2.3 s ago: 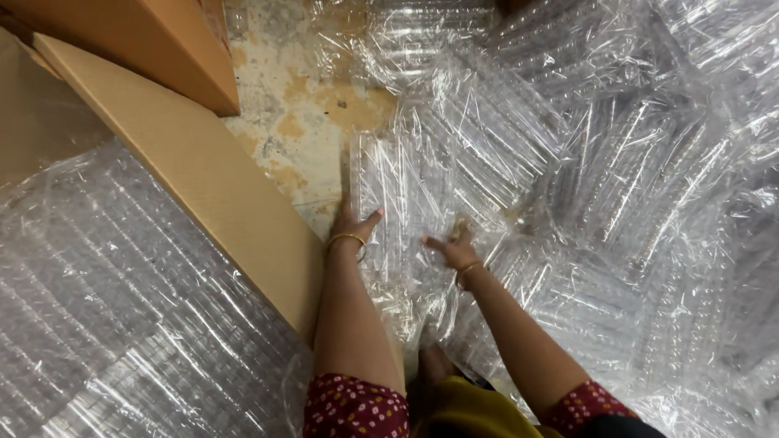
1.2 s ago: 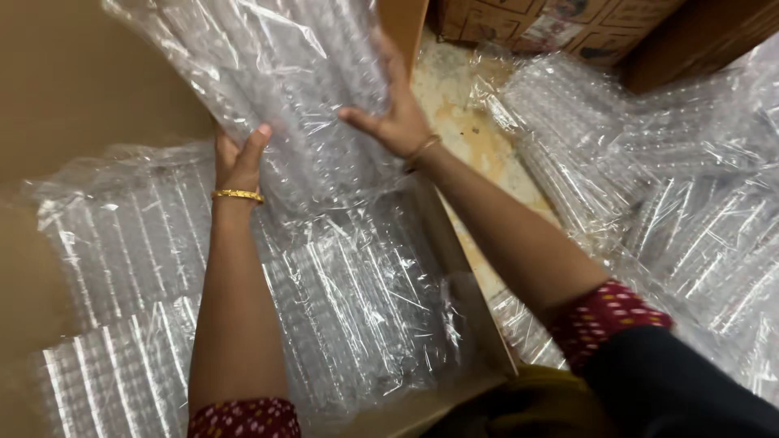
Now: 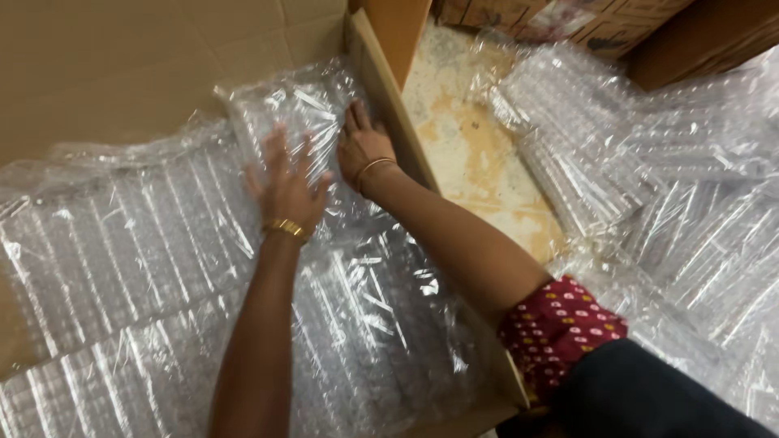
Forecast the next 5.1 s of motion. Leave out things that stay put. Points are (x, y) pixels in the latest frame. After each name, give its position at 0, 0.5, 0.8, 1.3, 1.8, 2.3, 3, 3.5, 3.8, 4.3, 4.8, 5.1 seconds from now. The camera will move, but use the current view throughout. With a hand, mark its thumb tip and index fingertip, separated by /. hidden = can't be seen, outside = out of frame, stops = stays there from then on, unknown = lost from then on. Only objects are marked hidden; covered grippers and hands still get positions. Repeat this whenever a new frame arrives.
clear plastic-wrapped tube pack: (584, 180) (574, 172) (561, 179) (509, 249) (502, 241) (497, 248) (496, 230) (622, 131) (276, 139) (209, 195) (202, 197) (203, 194)
clear plastic-wrapped tube pack: (566, 97) (566, 97) (566, 97) (566, 97) (542, 100) (532, 223) (516, 212) (649, 111) (266, 131) (202, 190) stops
left hand: (331, 179)/(314, 140) (355, 139)/(338, 103) (378, 98)/(376, 54) (478, 223)/(467, 194) (470, 262)/(440, 255) (455, 213)/(437, 211) (472, 236)/(435, 218) (547, 152)/(503, 118) (195, 153)/(148, 103) (180, 225)/(165, 226) (206, 212)/(124, 174) (248, 200)/(221, 161)
right hand: (350, 152)/(347, 121) (539, 217)/(554, 190) (545, 236)/(576, 208) (568, 257)/(542, 227) (518, 144)/(543, 134) (557, 229)/(548, 207) (519, 250)/(544, 245) (665, 169)/(658, 154) (351, 153)/(401, 53) (256, 213)/(265, 139) (263, 211)/(252, 161) (473, 229)/(478, 180)

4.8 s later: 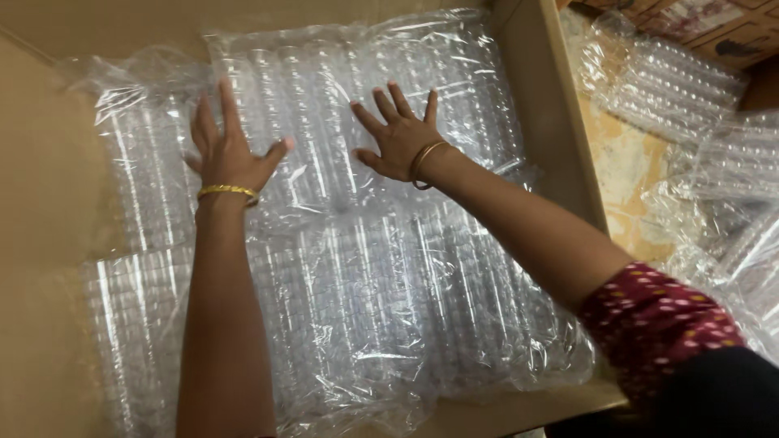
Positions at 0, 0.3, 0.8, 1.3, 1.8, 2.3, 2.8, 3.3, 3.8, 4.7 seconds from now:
clear plastic-wrapped tube pack: (298, 128) (320, 117) stops
clear plastic-wrapped tube pack: (298, 122) (321, 111) stops
clear plastic-wrapped tube pack: hidden hidden (584, 303) (711, 235) (539, 249) (550, 246) (608, 262) (549, 248) (586, 230) (101, 82)
clear plastic-wrapped tube pack: hidden hidden hidden hidden outside outside (766, 251) (547, 237) (585, 220) (86, 66)
left hand: (296, 145)/(226, 90) (338, 142)/(318, 97) (616, 125)/(637, 83) (624, 256)/(677, 197) (512, 259)/(493, 245) (515, 243)/(510, 220) (617, 185)/(644, 221) (525, 262)/(497, 240) (583, 230)/(547, 213) (27, 115)/outside
right hand: (357, 153)/(353, 101) (583, 209)/(604, 157) (580, 293)/(629, 286) (683, 261)/(677, 223) outside outside outside (588, 277)/(597, 280) (599, 252)/(588, 255) (203, 79)/outside

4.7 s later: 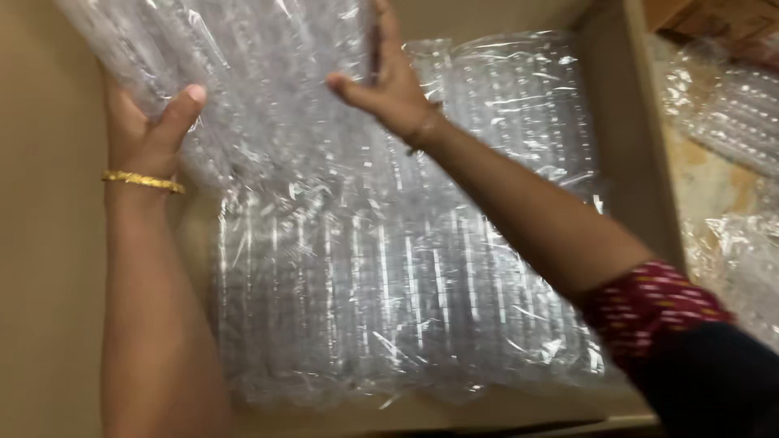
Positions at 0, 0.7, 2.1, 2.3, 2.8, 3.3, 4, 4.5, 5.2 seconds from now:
clear plastic-wrapped tube pack: (256, 79) (279, 137) hidden hidden (261, 125) stops
clear plastic-wrapped tube pack: (243, 67) (281, 129) hidden hidden (265, 121) stops
clear plastic-wrapped tube pack: outside outside outside (729, 418) outside (509, 272) (516, 265) (516, 267) (543, 283)
clear plastic-wrapped tube pack: outside outside outside outside outside outside outside (540, 188) (547, 274)
left hand: (204, 100)/(144, 46) (251, 149)/(219, 111) unknown
right hand: (330, 81)/outside (346, 148)/(320, 99) (749, 421)/outside (699, 421)/outside outside (681, 317)/(733, 275) outside (641, 220)/(635, 216) (595, 309)/(630, 262)

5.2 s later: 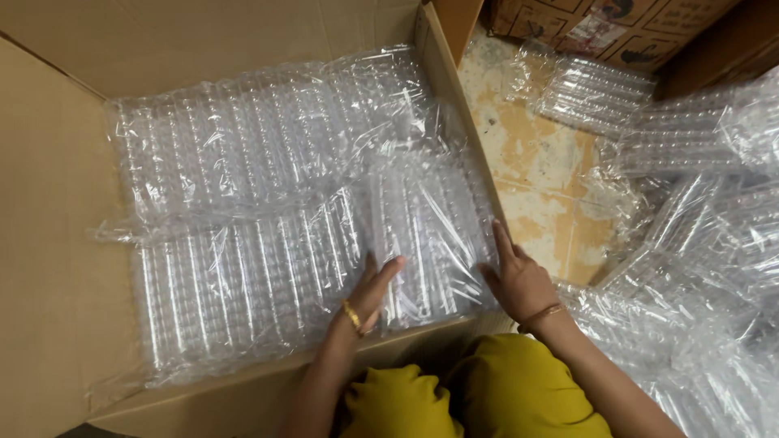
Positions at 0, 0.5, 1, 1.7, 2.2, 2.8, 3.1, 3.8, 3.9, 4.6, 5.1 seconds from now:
clear plastic-wrapped tube pack: (428, 246) (412, 247) (418, 247) (409, 238) hidden hidden hidden hidden hidden hidden hidden
clear plastic-wrapped tube pack: (428, 237) (408, 242) (416, 241) stops
clear plastic-wrapped tube pack: hidden hidden hidden hidden hidden hidden hidden hidden hidden (585, 324) (571, 339)
left hand: (400, 261)/(364, 252) (390, 253)/(347, 234) (394, 249)/(353, 229) (358, 321)/(347, 268) (323, 253)/(316, 216) (267, 267)/(248, 232) (237, 229)/(212, 201) (247, 226)/(227, 196) (251, 227)/(231, 195) (375, 241)/(370, 194) (476, 260)/(477, 210)
right hand: (480, 262)/(498, 218) (440, 246)/(445, 193) (421, 273)/(415, 223) (457, 293)/(439, 241) (460, 276)/(440, 237) (474, 290)/(444, 235) (473, 288)/(443, 232) (468, 303)/(439, 236) (466, 303)/(442, 234) (557, 320)/(574, 302) (592, 333)/(595, 311)

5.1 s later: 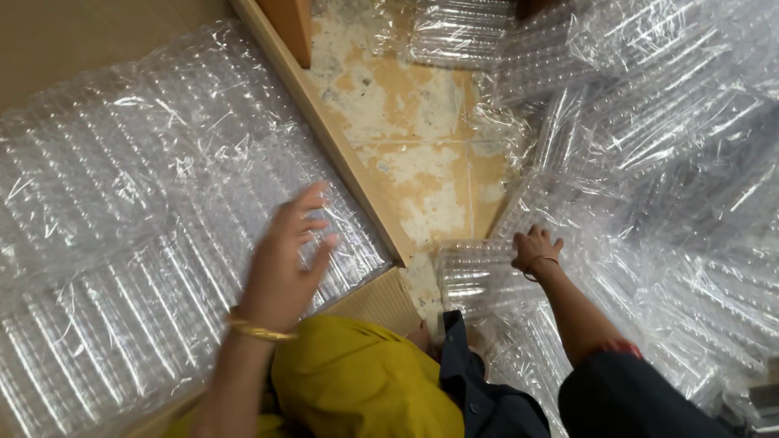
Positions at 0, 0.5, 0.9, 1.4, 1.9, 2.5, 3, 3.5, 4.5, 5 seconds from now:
clear plastic-wrapped tube pack: (499, 274) (436, 174) (348, 233) (352, 216) (353, 213) (350, 196) (203, 292) (192, 296) (205, 293) (205, 293)
clear plastic-wrapped tube pack: (560, 213) (560, 213) (527, 237) (498, 214) (380, 106) (331, 191) (188, 292) (178, 295) (204, 288) (204, 288)
clear plastic-wrapped tube pack: hidden hidden hidden hidden hidden hidden (403, 99) (403, 99) (446, 99) (424, 140)
left hand: (344, 240)/(330, 188) (422, 209)/(401, 165) (303, 242)/(288, 216) (310, 234)/(279, 212) (296, 214)/(293, 203) (278, 199)/(261, 176) (151, 317)/(147, 307) (169, 321)/(101, 307) (398, 169)/(395, 129) (399, 165)/(378, 117)
right hand: (515, 263)/(515, 242) (558, 187)/(604, 177) (559, 199)/(602, 206) (508, 233)/(532, 233) (478, 152)/(482, 113) (389, 169)/(421, 110) (216, 289)/(170, 241) (252, 310)/(220, 267) (430, 188)/(433, 169) (433, 155)/(442, 159)

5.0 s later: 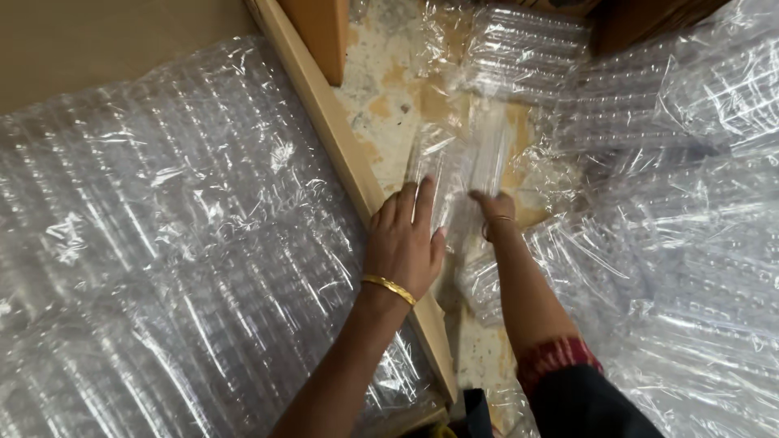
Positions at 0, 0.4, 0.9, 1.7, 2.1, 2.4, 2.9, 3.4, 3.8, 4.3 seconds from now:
clear plastic-wrapped tube pack: (460, 176) (489, 170) (260, 324) (253, 358) outside outside outside outside outside outside
clear plastic-wrapped tube pack: hidden hidden (541, 200) (274, 303) outside outside (9, 394) (32, 399) outside outside
left hand: (439, 229)/(422, 172) (448, 224)/(405, 151) (185, 335)/(151, 329) (186, 353)/(162, 295) outside outside outside outside outside (54, 429)/(11, 388)
right hand: (467, 190)/(475, 192) (577, 203)/(560, 169) (560, 205)/(597, 163) (342, 263)/(347, 212) outside outside/(5, 220) (29, 340)/(15, 230) (26, 343)/(8, 254) outside outside

